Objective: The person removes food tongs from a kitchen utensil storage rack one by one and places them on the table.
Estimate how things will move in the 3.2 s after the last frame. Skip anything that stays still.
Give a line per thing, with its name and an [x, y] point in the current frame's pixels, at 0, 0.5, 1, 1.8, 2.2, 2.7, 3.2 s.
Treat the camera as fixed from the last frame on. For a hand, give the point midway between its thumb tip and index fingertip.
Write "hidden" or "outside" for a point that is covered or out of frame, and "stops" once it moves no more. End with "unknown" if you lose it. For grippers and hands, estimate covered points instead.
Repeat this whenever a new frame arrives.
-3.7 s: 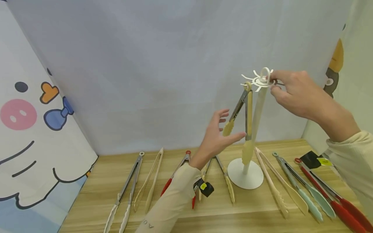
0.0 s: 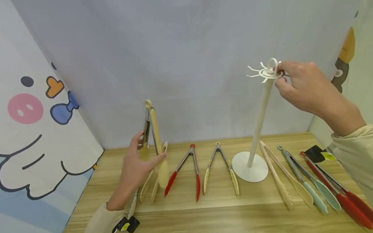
large yellow silicone and steel tongs: [156, 140] [143, 143] [138, 147] [120, 154] [115, 159] [112, 170] hidden
left hand: [155, 140] [141, 143] [136, 145] [119, 150] [114, 155] [110, 164] unknown

